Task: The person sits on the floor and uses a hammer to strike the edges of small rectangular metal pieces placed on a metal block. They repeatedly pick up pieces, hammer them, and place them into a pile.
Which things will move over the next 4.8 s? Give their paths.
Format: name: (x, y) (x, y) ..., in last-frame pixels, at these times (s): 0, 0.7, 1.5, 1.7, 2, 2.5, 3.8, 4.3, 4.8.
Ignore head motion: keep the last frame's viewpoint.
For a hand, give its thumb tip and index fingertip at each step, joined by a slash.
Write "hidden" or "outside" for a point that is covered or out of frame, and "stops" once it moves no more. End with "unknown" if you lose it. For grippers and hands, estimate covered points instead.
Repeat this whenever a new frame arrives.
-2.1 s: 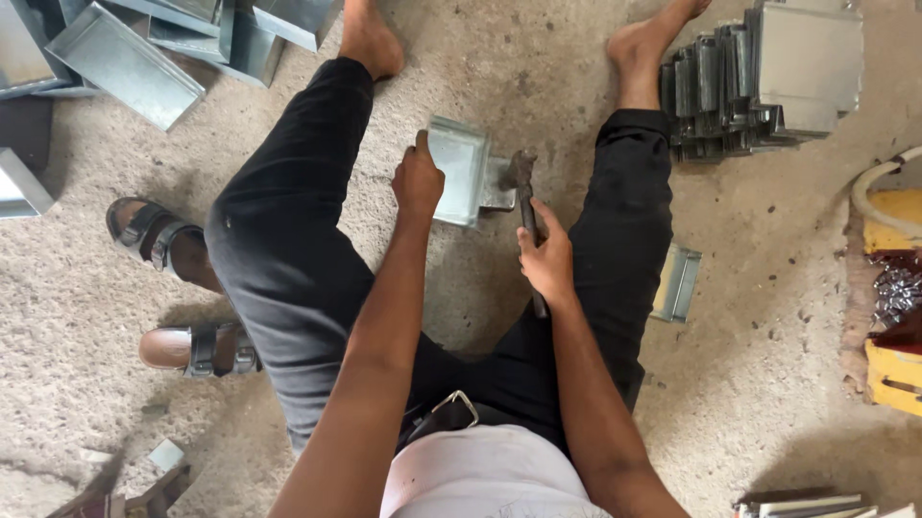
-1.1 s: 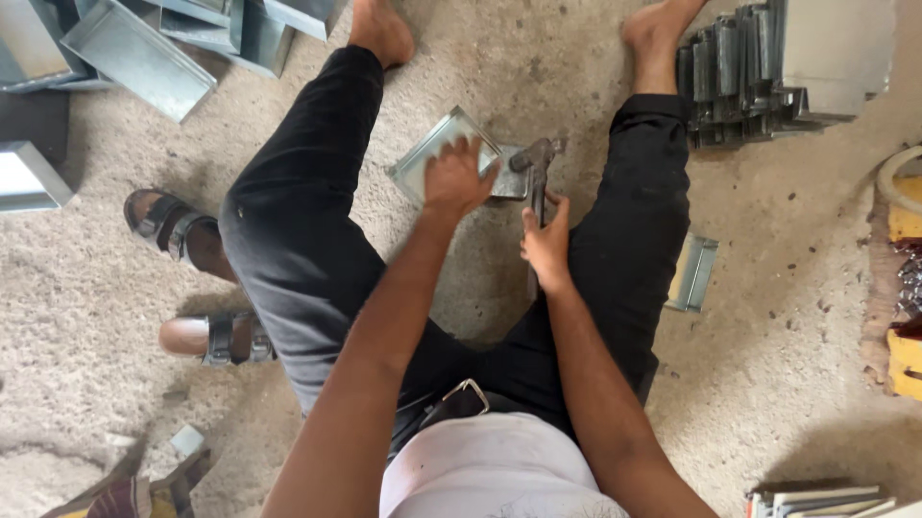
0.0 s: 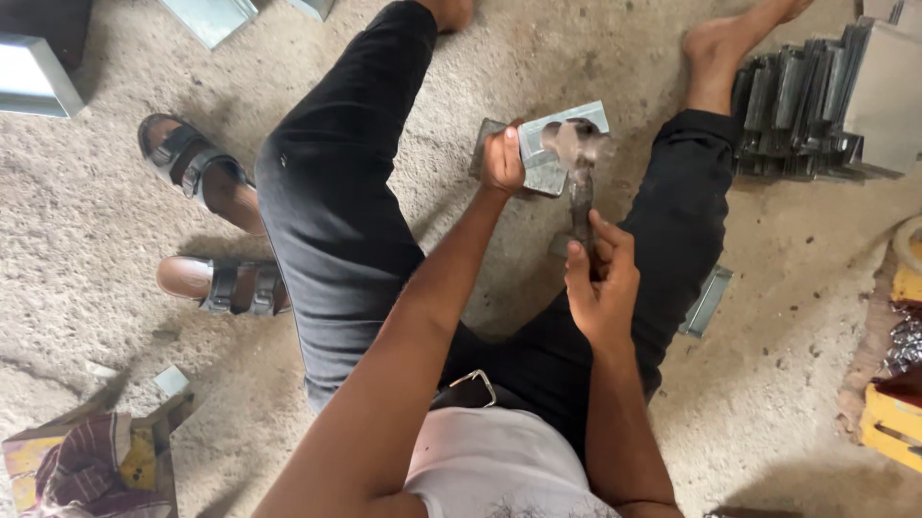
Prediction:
metal hammer: (581, 194) (613, 193) (613, 187) (615, 194) (607, 231) (624, 177) (589, 206) (600, 202) (709, 182)
small rectangular sheet-metal tray: (562, 134) (517, 153) (516, 159) (520, 157) (509, 121) (510, 180) (485, 167) (491, 166) (523, 138)
left hand: (513, 133)/(528, 132) (550, 126)/(532, 138) (556, 131)/(538, 145) (553, 134)/(537, 145) (543, 150)/(538, 143) (559, 202)/(549, 116) (514, 147)/(536, 136) (516, 139)/(532, 132) (545, 137)/(551, 126)
right hand: (570, 249)/(590, 219) (613, 216)/(628, 203) (614, 208)/(622, 195) (606, 225)/(614, 215) (597, 238)/(614, 227) (598, 218)/(620, 207) (578, 225)/(591, 212) (586, 223)/(599, 212) (664, 216)/(673, 217)

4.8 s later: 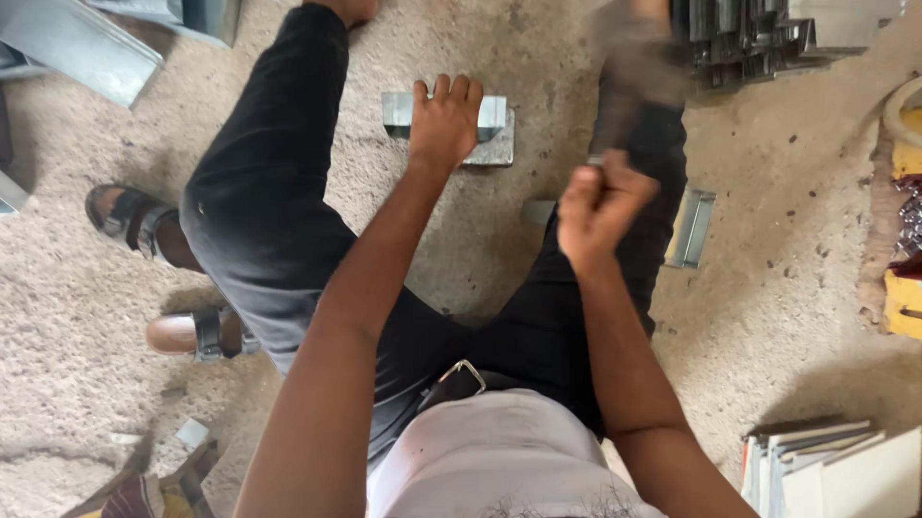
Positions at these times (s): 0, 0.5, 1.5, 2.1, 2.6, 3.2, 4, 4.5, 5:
metal hammer: (617, 118) (536, 135) (507, 145) (510, 139) (548, 155) (500, 141) (522, 166) (559, 152) (533, 172)
small rectangular sheet-metal tray: (444, 115) (438, 114) (505, 104) (500, 99) (447, 137) (430, 138) (434, 91) (433, 126) (434, 134)
left hand: (466, 109)/(469, 95) (464, 105)/(466, 94) (465, 124)/(456, 89) (464, 125)/(456, 95) (411, 131)/(382, 98) (405, 132)/(387, 83) (469, 119)/(455, 110) (469, 92)/(449, 116) (468, 100)/(452, 106)
right hand: (580, 165)/(593, 163) (539, 162)/(553, 151) (496, 183)/(507, 153) (495, 178)/(507, 152) (531, 174)/(546, 154) (495, 162)/(509, 132) (512, 190)/(529, 158) (549, 202)/(571, 176) (534, 206)/(542, 175)

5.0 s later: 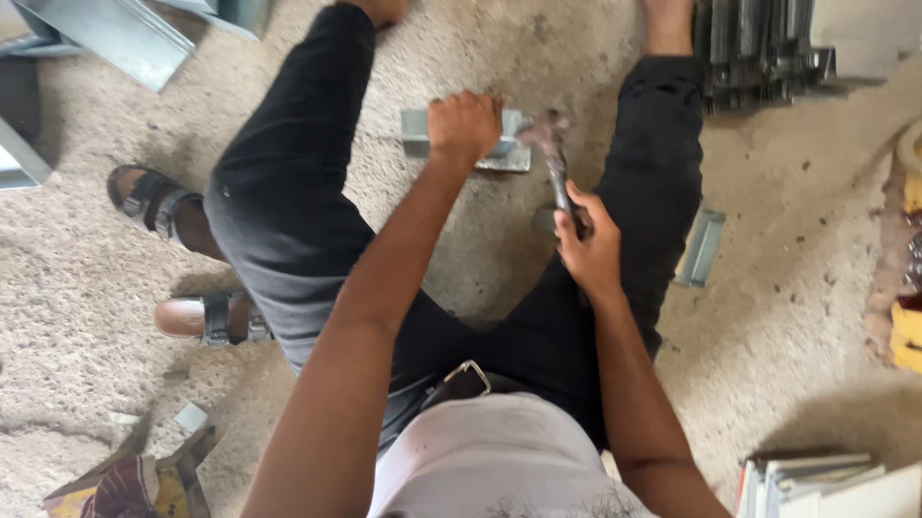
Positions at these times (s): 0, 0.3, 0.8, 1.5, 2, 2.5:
metal hammer: (558, 176) (575, 193) (546, 189) (540, 205) stops
small rectangular sheet-metal tray: (461, 131) (471, 97) (465, 138) hidden hidden hidden
left hand: (499, 99)/(481, 105) (499, 119)/(494, 113) (449, 113)/(437, 91) (229, 60)/(226, 45) (295, 58)/(305, 45) (366, 62)/(379, 53)
right hand: (556, 210)/(567, 179) (560, 196)/(578, 172) (536, 196)/(550, 177) (552, 241)/(553, 222) (609, 266)/(629, 250) (706, 209)/(706, 199)

